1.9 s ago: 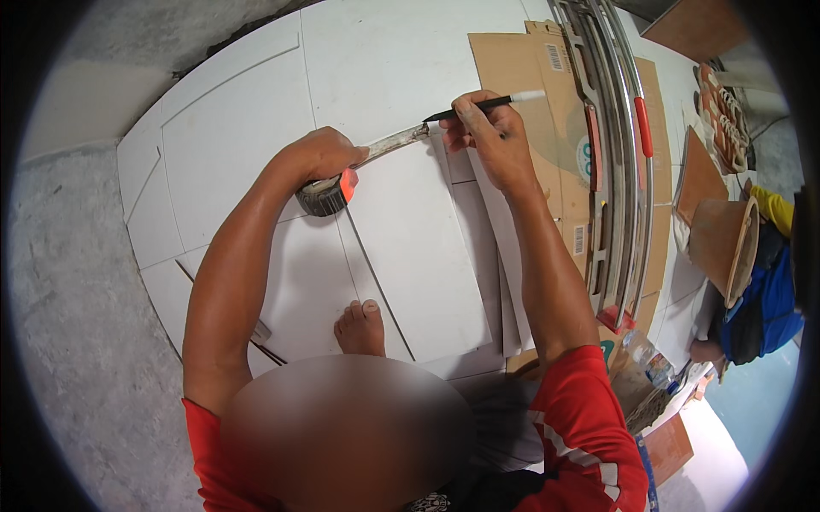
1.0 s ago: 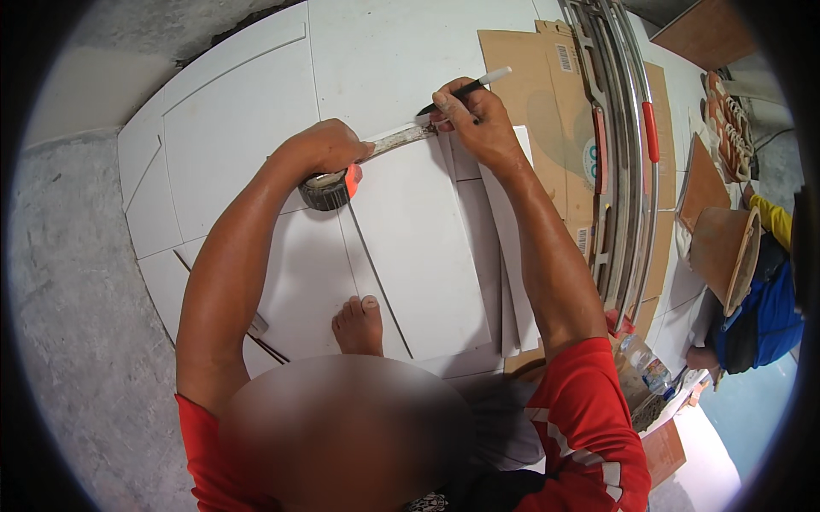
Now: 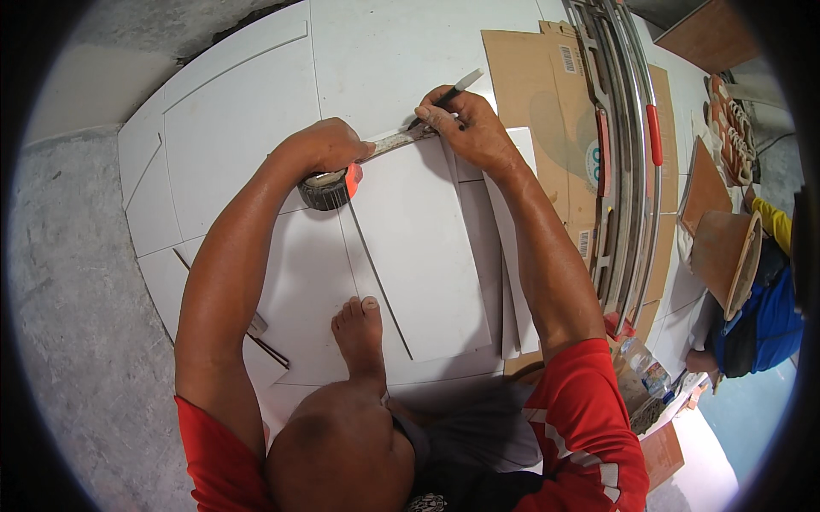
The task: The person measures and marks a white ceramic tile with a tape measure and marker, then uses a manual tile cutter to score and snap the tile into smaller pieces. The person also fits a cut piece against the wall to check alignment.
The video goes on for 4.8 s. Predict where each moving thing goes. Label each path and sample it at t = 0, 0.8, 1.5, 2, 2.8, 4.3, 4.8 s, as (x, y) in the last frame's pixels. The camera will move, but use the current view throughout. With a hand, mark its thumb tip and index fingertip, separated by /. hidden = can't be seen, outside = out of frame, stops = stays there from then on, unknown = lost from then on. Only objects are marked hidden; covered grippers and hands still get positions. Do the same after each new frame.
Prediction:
black and orange tape measure: (329, 188) (329, 188) (330, 187) (329, 187) (331, 193) (384, 365) (391, 356)
black marker with white cap: (446, 99) (455, 93) (446, 97) (446, 96) (546, 125) (495, 362) (547, 358)
left hand: (367, 150)/(343, 167) (370, 151)/(346, 167) (369, 150)/(344, 166) (370, 150)/(344, 166) (375, 153)/(352, 175) (422, 332)/(401, 345) (425, 326)/(401, 337)
right hand: (423, 110)/(424, 115) (430, 104)/(431, 109) (422, 109)/(425, 115) (424, 109)/(425, 113) (517, 117)/(510, 114) (492, 357)/(479, 354) (536, 354)/(525, 346)

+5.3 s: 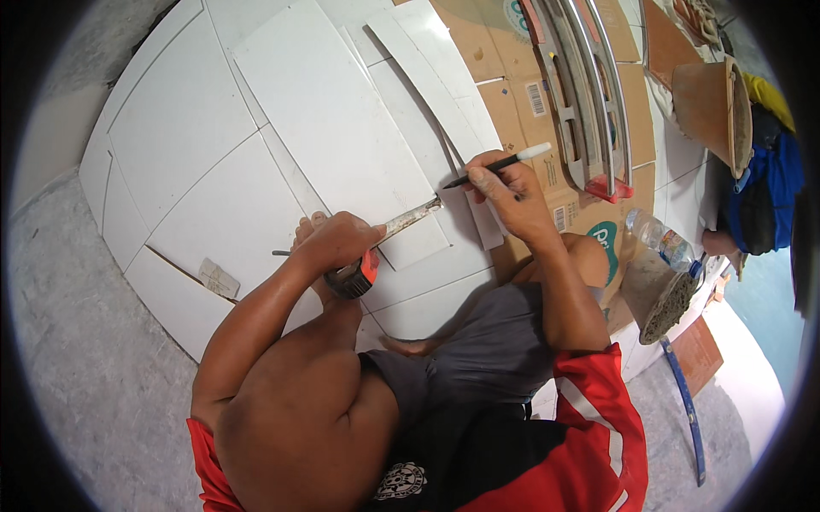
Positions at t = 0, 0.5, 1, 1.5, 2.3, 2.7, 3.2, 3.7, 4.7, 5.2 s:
black marker with white cap: (496, 165) (467, 172) (451, 167) stops
right hand: (473, 171)/(467, 173) (444, 186)/(441, 189) (431, 184)/(430, 189) stops

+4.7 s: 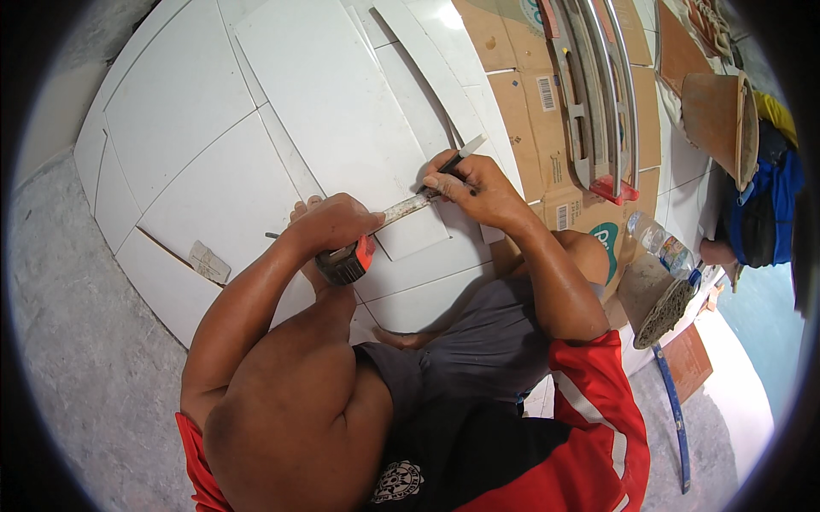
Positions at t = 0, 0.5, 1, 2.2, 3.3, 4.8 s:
black and orange tape measure: (347, 261) (345, 260) (348, 267) (208, 180) (202, 215) (202, 215)
black marker with white cap: (451, 163) (452, 162) (501, 134) (434, 181) hidden (272, 245)
bunch of narrow white tile offcuts: (454, 96) (454, 96) (454, 96) (454, 96) (448, 71) (106, 259)
left hand: (379, 219)/(360, 243) (380, 218)/(361, 244) (386, 229)/(362, 247) (219, 164)/(204, 159) (286, 196)/(270, 173) (146, 252)/(150, 240)
right hand: (431, 180)/(430, 182) (433, 179)/(431, 180) (489, 131)/(476, 135) (413, 184)/(410, 186) (468, 166)/(516, 121) (176, 295)/(143, 237)

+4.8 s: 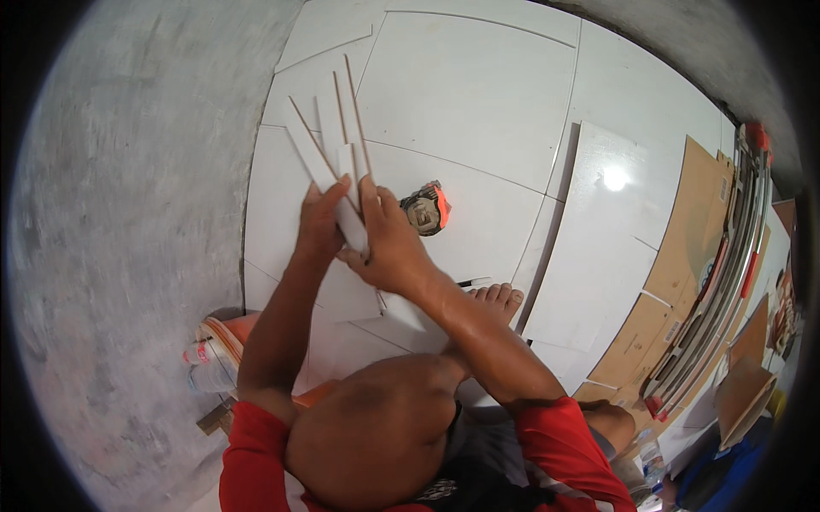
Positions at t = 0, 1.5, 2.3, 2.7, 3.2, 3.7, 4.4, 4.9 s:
large white ceramic tile: (592, 237) (592, 237) (572, 234) (572, 223) (540, 168) (639, 92) (666, 172) (675, 204)
bunch of narrow white tile offcuts: (340, 160) (341, 230) (365, 211) stops
left hand: (345, 181)/(350, 171) (329, 229)/(302, 228) (504, 253)/(496, 225) (546, 227)/(539, 226) (566, 176)/(554, 183) (710, 128)/(683, 126) (709, 179)/(688, 183) (692, 192)/(678, 200)
right hand: (348, 250)/(373, 175) (631, 320)/(643, 302) (579, 325)/(584, 315) (609, 348)/(622, 335) (603, 438)/(618, 440) (611, 415)/(632, 413) (602, 415)/(624, 411) (621, 425)/(636, 422)

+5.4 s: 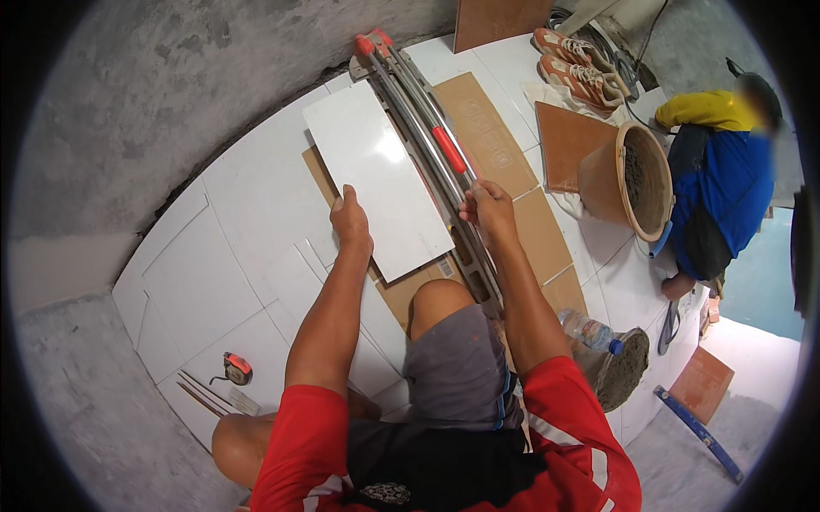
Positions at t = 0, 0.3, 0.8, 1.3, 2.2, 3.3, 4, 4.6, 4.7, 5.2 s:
large white ceramic tile: (378, 179) (379, 184) (400, 175) (406, 157) (395, 165) (399, 166) (393, 171) (389, 185) (392, 184) (393, 177)
manual tile cutter's red-grip lever: (448, 150) (446, 147) (449, 92) (446, 71) (448, 69) (452, 76) (449, 74) (439, 77) stops
left hand: (348, 186)/(348, 196) (349, 188)/(348, 199) (372, 176)/(373, 188) (382, 155)/(384, 170) (376, 152)/(379, 172) (382, 153)/(381, 173) (382, 155)/(378, 154) (384, 160)/(379, 163) stops
right hand: (476, 185)/(471, 183) (461, 163)/(457, 165) (468, 103)/(466, 100) (463, 77)/(462, 75) (461, 78)/(455, 73) (468, 78)/(458, 77) (458, 87)/(454, 84) (449, 96)/(450, 87) stops

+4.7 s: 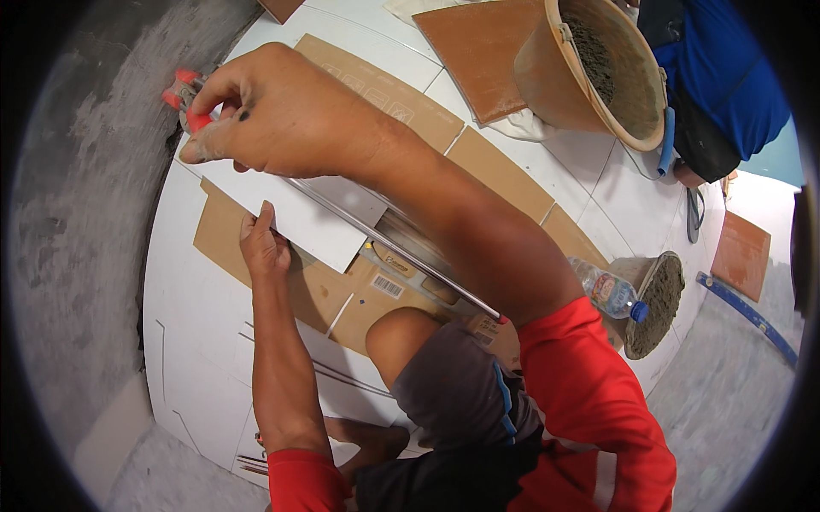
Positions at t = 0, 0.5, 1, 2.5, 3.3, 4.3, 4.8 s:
large white ceramic tile: (302, 205) (298, 197) (285, 184) (290, 185) (287, 189) (291, 189) (295, 190)
manual tile cutter's red-grip lever: (197, 120) (196, 119) (183, 123) hidden hidden (177, 145) (198, 125)
right hand: (192, 161)/(208, 130) (193, 161)/(213, 122) (184, 135)/(201, 119) (178, 140)/(205, 122) (171, 149)/(196, 127) (169, 152)/(197, 137) (197, 166)/(219, 146)

